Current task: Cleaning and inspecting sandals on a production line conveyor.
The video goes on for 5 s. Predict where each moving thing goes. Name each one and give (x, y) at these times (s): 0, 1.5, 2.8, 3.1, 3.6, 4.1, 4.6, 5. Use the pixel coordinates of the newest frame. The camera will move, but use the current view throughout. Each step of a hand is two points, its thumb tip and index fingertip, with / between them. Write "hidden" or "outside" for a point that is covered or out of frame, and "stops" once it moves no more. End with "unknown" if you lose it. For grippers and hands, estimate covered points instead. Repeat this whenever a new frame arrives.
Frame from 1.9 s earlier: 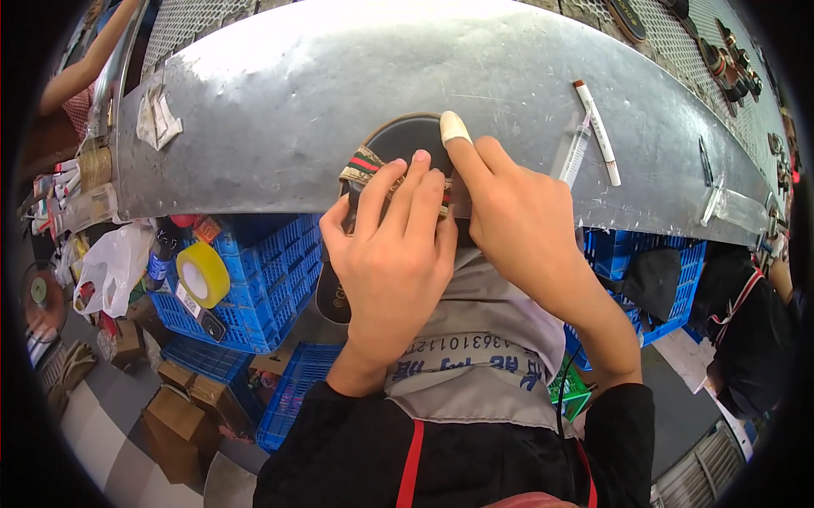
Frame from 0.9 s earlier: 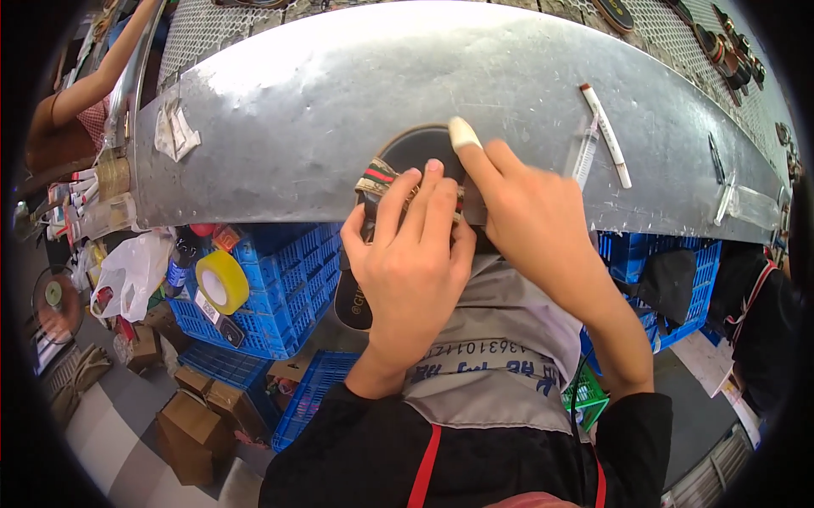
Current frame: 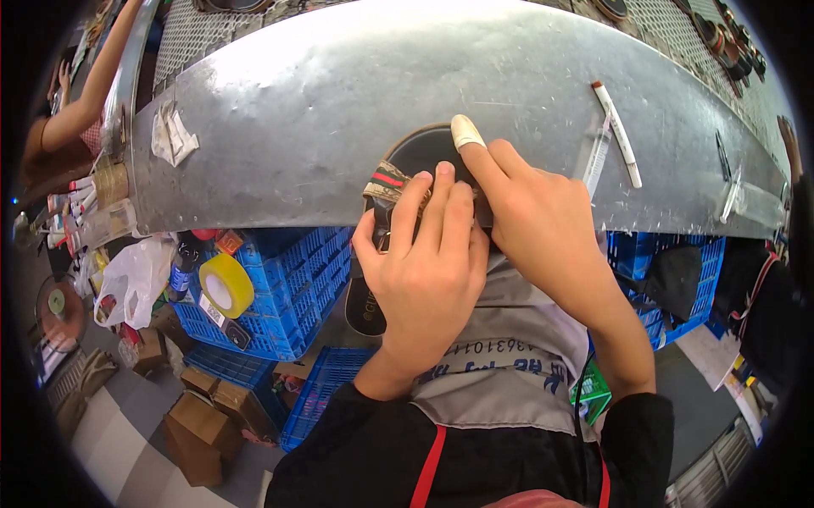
black sandal with striped strap: (404, 222) (407, 225) (392, 188) stops
stained white wiping cloth: (466, 132) (469, 149) (602, 270) (612, 285) (606, 295) (595, 281) (629, 230) (558, 190)
left hand: (465, 220)/(459, 186) (461, 214)/(456, 180) (604, 270)/(612, 224) (625, 267)/(630, 221) (611, 227)/(600, 240) (588, 203)/(575, 213) (618, 231)/(594, 238) (509, 211)/(504, 186)
right hand: (496, 203)/(474, 146) (488, 209)/(482, 167) (631, 249)/(625, 233) (635, 247)/(625, 235) (642, 265)/(604, 249) (621, 288)/(595, 255) (632, 203)/(613, 176) (557, 154)/(554, 123)

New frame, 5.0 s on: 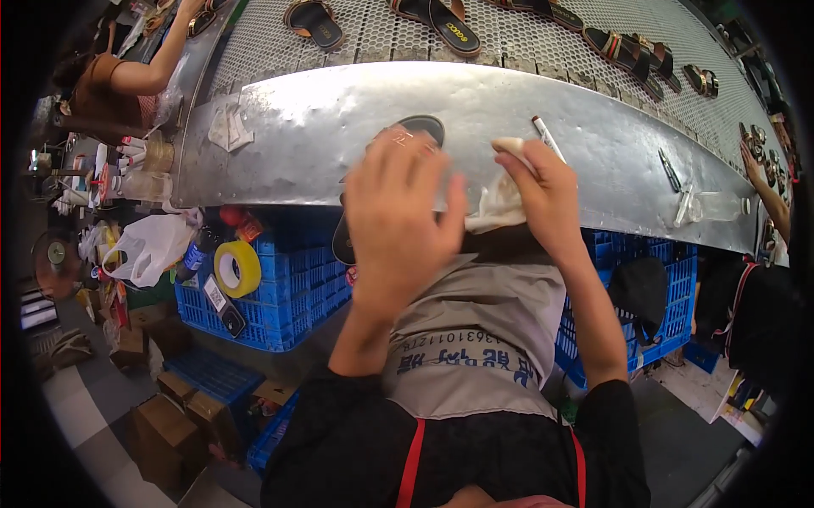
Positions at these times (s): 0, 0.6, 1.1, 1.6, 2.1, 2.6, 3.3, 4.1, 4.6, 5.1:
black sandal with striped strap: (384, 184) (381, 192) (388, 197) (389, 197) (386, 192) (388, 197) (386, 197) (379, 185) (368, 179) (371, 180)
stained white wiping cloth: (501, 188) (434, 133) (445, 147) (451, 157) (435, 131) (443, 150) (444, 146) (542, 191) (655, 211) (715, 259)
left hand: (458, 187)/(451, 168) (424, 187)/(425, 156) (432, 190)/(428, 170) (433, 188)/(428, 165) (432, 182)/(424, 164) (430, 188)/(427, 165) (432, 187)/(427, 163) (425, 176)/(422, 149) (414, 176)/(411, 152) (413, 177)/(412, 154)
right hand: (498, 161)/(496, 141) (451, 167)/(440, 138) (457, 181)/(453, 157) (465, 195)/(454, 162) (446, 175)/(440, 146) (454, 186)/(450, 166) (452, 187)/(448, 164) (584, 185)/(547, 165) (712, 188)/(706, 174) (737, 203)/(752, 212)

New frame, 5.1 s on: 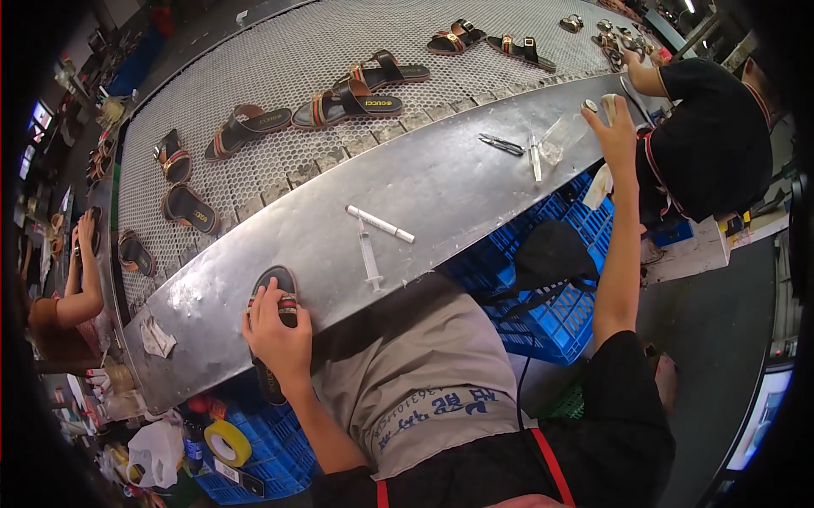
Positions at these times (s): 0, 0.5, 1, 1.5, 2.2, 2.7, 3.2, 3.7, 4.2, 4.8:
stained white wiping cloth: (602, 171) (597, 155) (602, 163) (586, 149) (345, 270) (313, 284) (306, 278) (313, 282) (317, 287) (313, 293)
clear plastic bottle: (568, 130) (587, 108) (613, 101) (580, 129) (559, 126) stops
left hand: (293, 311)/(281, 295) (295, 312)/(283, 296) (298, 308)/(285, 292) (299, 307)/(287, 292) (305, 311)/(288, 304) (308, 316)/(293, 311) (310, 316)/(293, 312) (310, 314)/(296, 312) (310, 312)/(297, 311) (302, 315)/(298, 312)
right hand: (585, 109)/(606, 101) (625, 99)/(628, 105) (625, 121)/(614, 117) (588, 101)/(605, 102) (368, 276)/(344, 272) (338, 293)/(314, 282) (335, 286)/(311, 277) (345, 298)/(311, 283) (338, 307)/(321, 293) (336, 318)/(318, 300)

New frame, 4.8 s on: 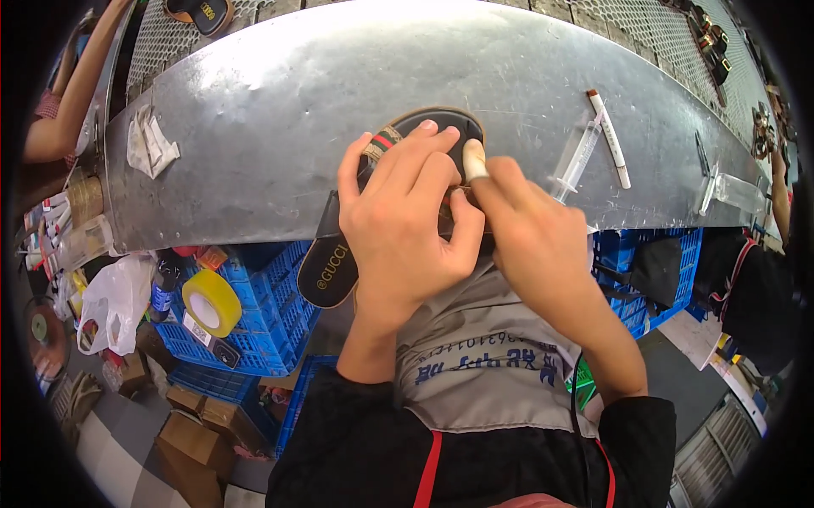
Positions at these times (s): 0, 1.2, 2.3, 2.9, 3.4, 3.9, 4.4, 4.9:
stained white wiping cloth: (474, 161) (474, 151) (451, 129) (461, 144) (482, 125) (468, 127) (494, 153) (574, 205)
left hand: (451, 192)/(449, 183) (442, 185)/(442, 182) (432, 185)/(433, 180) (436, 184)/(438, 177) (436, 190)/(437, 185) (437, 184)/(438, 180) (440, 187)/(441, 185) (458, 208)/(466, 192)
right hand: (488, 215)/(479, 177) (487, 203)/(483, 173) (472, 187)/(463, 155) (474, 198)/(472, 174) (505, 176)/(488, 137) (486, 185)/(474, 151) (518, 200)/(500, 166) (580, 236)/(572, 205)

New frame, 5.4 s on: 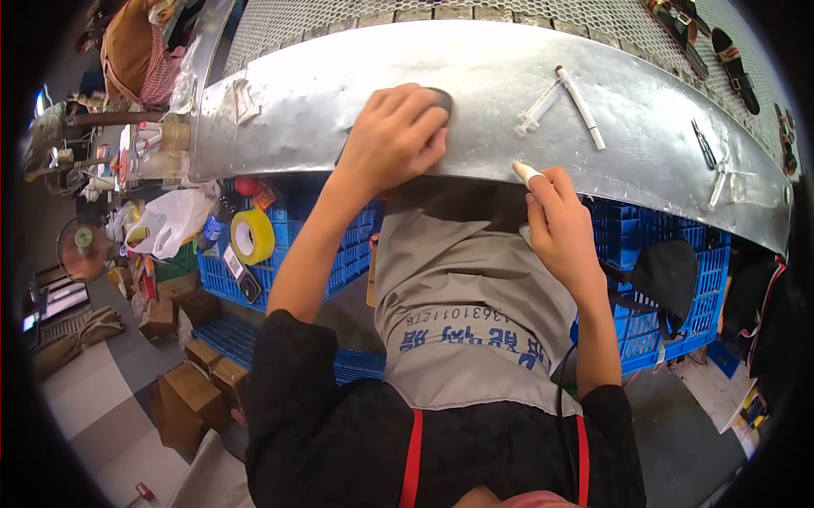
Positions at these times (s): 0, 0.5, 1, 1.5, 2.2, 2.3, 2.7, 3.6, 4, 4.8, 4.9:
black sandal with striped strap: (394, 127) (382, 146) (425, 100) (423, 97) (427, 97) (427, 97) (426, 95) (436, 87) (439, 83) stops
stained white wiping cloth: (528, 175) (624, 185) (736, 240) (747, 232) (748, 230) (748, 229) (759, 242) (506, 149) (488, 142) (474, 139) (486, 142)
clear plastic bottle: (755, 189) (755, 189) (745, 186) (772, 195) (753, 182) (751, 181) (754, 187) stops
left hand: (442, 140)/(439, 120) (400, 167)/(390, 108) (430, 152)/(457, 94) (427, 99)/(426, 53) (407, 88)/(413, 55) (409, 92)/(411, 56) (444, 126)/(434, 111) (448, 127)/(428, 128) (447, 124)/(425, 124) (446, 121)/(421, 119) (441, 121)/(416, 120)
right hand: (536, 202)/(527, 181) (620, 207)/(630, 184) (776, 189)/(785, 197) (785, 262)/(782, 258) (778, 170)/(788, 178) unknown

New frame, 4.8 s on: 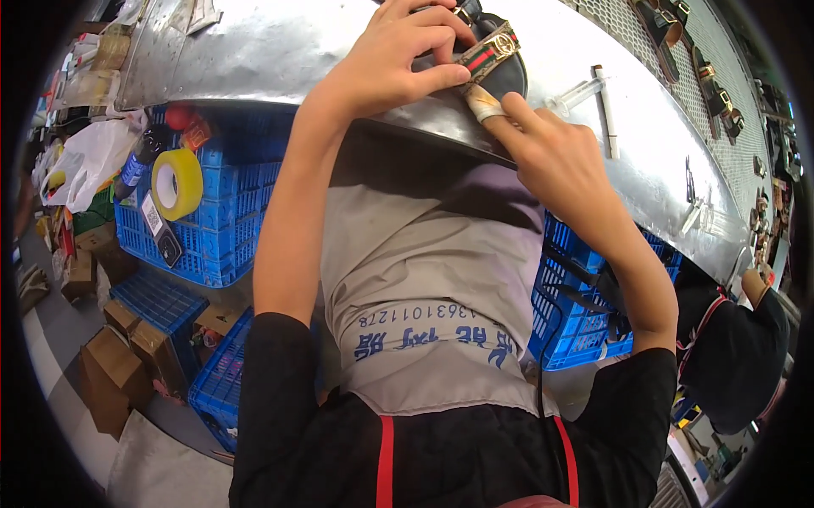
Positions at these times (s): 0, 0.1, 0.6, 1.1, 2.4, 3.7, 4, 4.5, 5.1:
black sandal with striped strap: (468, 28) (466, 28) (458, 32) (451, 28) (446, 35) outside outside stops
stained white wiping cloth: (485, 105) (498, 112) (537, 137) (515, 99) (606, 155) (616, 97) (615, 95) (609, 96) (604, 90)
left hand: (462, 76)/(430, 64) (456, 74)/(424, 64) (454, 74)/(423, 64) (458, 78)/(423, 70) (448, 88)/(425, 66) outside outside outside outside
right hand: (519, 139)/(491, 108) (528, 146)/(501, 113) (556, 170)/(534, 144) (524, 143)/(517, 110) (656, 79)/(659, 72) (643, 31)/(641, 23) (636, 28)/(635, 17) (631, 26)/(638, 18) (593, 22)/(626, 15)

